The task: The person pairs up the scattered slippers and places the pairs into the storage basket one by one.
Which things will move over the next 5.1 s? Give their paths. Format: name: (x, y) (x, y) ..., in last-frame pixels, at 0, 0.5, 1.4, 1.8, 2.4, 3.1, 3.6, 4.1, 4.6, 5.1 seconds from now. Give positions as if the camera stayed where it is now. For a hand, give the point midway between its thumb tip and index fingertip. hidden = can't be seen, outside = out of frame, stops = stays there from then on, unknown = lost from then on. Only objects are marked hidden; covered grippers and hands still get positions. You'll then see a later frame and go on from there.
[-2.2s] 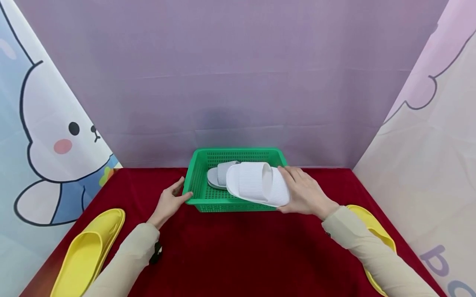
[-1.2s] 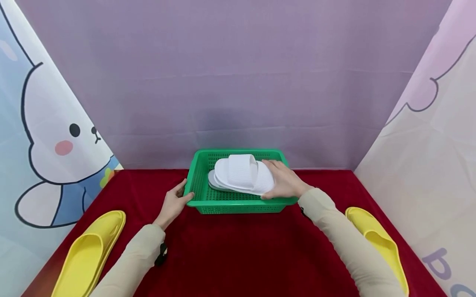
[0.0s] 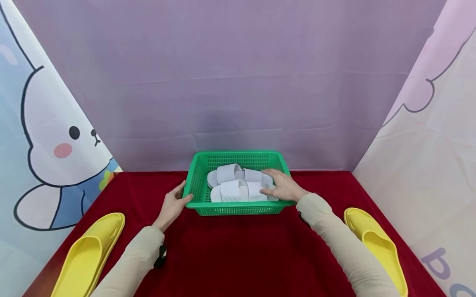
yellow slipper: (88, 259) (88, 259) (88, 259) (88, 259) (90, 253) (93, 250) (93, 251) (97, 240) (117, 217) (128, 201)
yellow slipper: (379, 249) (379, 249) (379, 249) (374, 250) (370, 246) (369, 247) (371, 245) (365, 239) (358, 233) (344, 214)
left hand: (187, 187) (183, 191) (100, 221) (95, 225) (105, 237) (105, 239) (102, 241) (99, 221) (103, 206) (104, 207)
right hand: (260, 181) (268, 186) (338, 221) (353, 228) (362, 232) (365, 224) (368, 224) unknown

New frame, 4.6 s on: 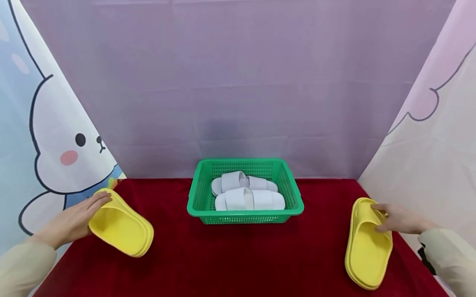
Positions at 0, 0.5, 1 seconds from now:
yellow slipper: (120, 224) (133, 208) (134, 200)
yellow slipper: (369, 243) (354, 224) (348, 213)
right hand: (372, 219) (368, 205) (366, 196)

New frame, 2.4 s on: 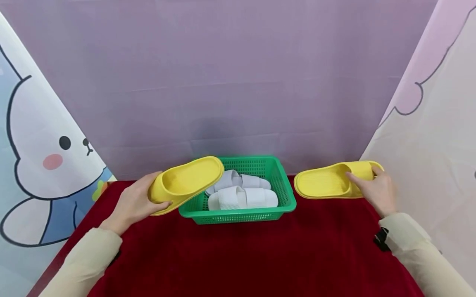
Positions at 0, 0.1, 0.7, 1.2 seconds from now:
yellow slipper: hidden (190, 184) (204, 183) (213, 187)
yellow slipper: hidden (335, 179) (324, 173) (310, 171)

